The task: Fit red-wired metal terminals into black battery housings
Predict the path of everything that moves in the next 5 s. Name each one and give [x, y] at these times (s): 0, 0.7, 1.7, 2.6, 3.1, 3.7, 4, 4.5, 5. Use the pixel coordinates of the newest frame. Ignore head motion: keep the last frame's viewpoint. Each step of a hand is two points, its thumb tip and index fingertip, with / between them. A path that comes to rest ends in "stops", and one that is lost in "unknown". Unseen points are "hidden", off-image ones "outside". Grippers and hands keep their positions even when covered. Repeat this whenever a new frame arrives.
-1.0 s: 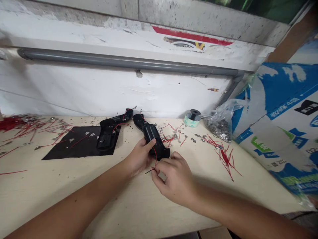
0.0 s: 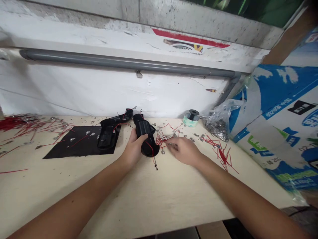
black battery housing with wires: [148, 139] [152, 146] [159, 154] [159, 154] [159, 154] [159, 154] [159, 154] [159, 154] [156, 155]
left hand: [149, 134]/[145, 128] [153, 140]/[147, 126] [156, 136]/[161, 141] [160, 144]/[161, 147] [159, 144]/[161, 148] [159, 146]/[161, 148] [159, 145]/[161, 148] [159, 140]/[158, 141] [158, 137]/[157, 138]
right hand: [170, 146]/[165, 147] [165, 146]/[170, 150] [166, 142]/[161, 142] unknown

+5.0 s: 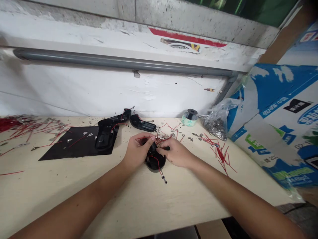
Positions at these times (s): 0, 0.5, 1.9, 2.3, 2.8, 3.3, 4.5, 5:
black battery housing with wires: [154, 155] [158, 150] [157, 150] [157, 152] [158, 146] [156, 145] [154, 149] [154, 149]
small green-handled screwdriver: [170, 140] [173, 143] [173, 144] [171, 146] [173, 141] [169, 142] [164, 148] [163, 149]
left hand: [156, 136]/[155, 138] [156, 143]/[159, 145] [156, 144]/[157, 147] [155, 145]/[157, 150] [157, 143]/[155, 133] [156, 138]/[156, 135] [159, 142]/[158, 136] [159, 143]/[158, 137]
right hand: [158, 149]/[162, 157] [163, 143]/[164, 147] [162, 142]/[164, 147] [161, 144]/[164, 148] [164, 139]/[166, 144] [167, 137]/[165, 136] [158, 142]/[159, 141] [157, 143]/[158, 142]

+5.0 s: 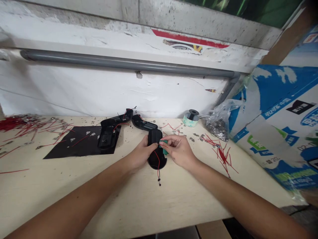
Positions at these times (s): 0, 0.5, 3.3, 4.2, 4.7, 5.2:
black battery housing with wires: [107, 135] [107, 135] [127, 136] [150, 151] [148, 158] [147, 162]
small green-handled screwdriver: [165, 149] [167, 146] hidden [164, 156] [171, 142] [161, 145]
left hand: [161, 143]/[159, 137] [155, 137]/[155, 135] [124, 153]/[125, 117] [150, 137]/[149, 133] [152, 143]/[151, 145] [155, 148]/[154, 153]
right hand: [159, 143]/[160, 142] [166, 138]/[167, 139] [223, 207]/[225, 211] [150, 158]/[158, 165] [165, 143]/[165, 148] [155, 143]/[158, 146]

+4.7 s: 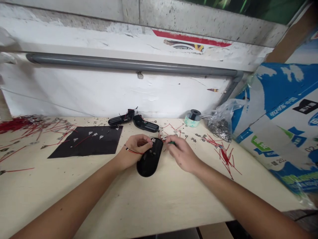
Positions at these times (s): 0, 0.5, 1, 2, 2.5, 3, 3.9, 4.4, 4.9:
black battery housing with wires: [150, 158] [148, 162] [149, 163] [151, 157] [159, 160] [161, 161] [161, 152] [163, 156] [164, 162]
small green-handled screwdriver: [172, 143] [162, 146] [161, 149] [173, 139] [172, 151] [173, 150] hidden hidden hidden
left hand: [153, 143]/[152, 145] [156, 148]/[155, 153] [156, 150]/[155, 155] [155, 142]/[152, 146] [151, 141]/[154, 131] [151, 150]/[159, 148] [154, 145]/[158, 146] [156, 149]/[160, 151] [157, 152]/[160, 153]
right hand: [166, 144]/[166, 148] [156, 144]/[159, 146] [155, 146]/[163, 155] [165, 137]/[165, 138] [162, 141]/[168, 148] [164, 141]/[170, 149] [168, 135]/[173, 146] [167, 137]/[172, 147] [165, 140]/[170, 149]

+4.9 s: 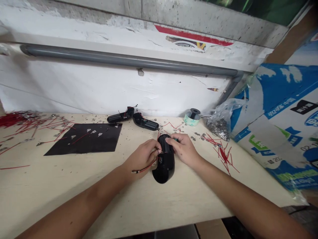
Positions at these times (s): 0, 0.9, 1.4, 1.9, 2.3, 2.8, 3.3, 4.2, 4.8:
black battery housing with wires: [164, 159] [164, 157] [161, 152] stops
left hand: [157, 150]/[161, 151] [161, 152]/[162, 158] [160, 142]/[162, 140] [160, 144]/[161, 142] [160, 144]/[160, 144] [158, 144]/[162, 141] [160, 144]/[162, 141] [161, 148]/[163, 143] [158, 142]/[161, 142]
right hand: [166, 138]/[171, 147] [166, 137]/[171, 146] [167, 133]/[172, 142] [161, 142]/[162, 139] [159, 144]/[159, 138] [160, 144]/[159, 139] [159, 145]/[158, 138] [160, 144]/[159, 139] [160, 143]/[159, 137]

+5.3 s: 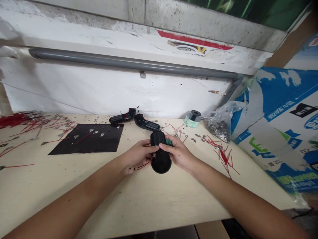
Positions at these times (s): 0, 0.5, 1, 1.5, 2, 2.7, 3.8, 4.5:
black battery housing with wires: [160, 152] [161, 145] [161, 146] [162, 148] [160, 150] [161, 149] [151, 147] [151, 147]
small green-handled screwdriver: [168, 142] [174, 146] [172, 148] [176, 141] [172, 143] [171, 143] [186, 137] [170, 140]
red-wired metal terminal: hidden hidden hidden hidden hidden hidden [173, 137] [148, 135]
left hand: [162, 148]/[161, 145] [159, 139]/[161, 140] [160, 141]/[162, 142] [158, 141]/[160, 142] [161, 143]/[164, 145] [162, 145]/[162, 145] [151, 143]/[149, 134] [150, 131]/[151, 134]
right hand: [160, 144]/[159, 139] [162, 143]/[161, 144] [162, 145]/[160, 150] [165, 138]/[163, 136] [159, 145]/[158, 142] [159, 145]/[157, 142] [177, 132]/[175, 135] [163, 141]/[162, 129]

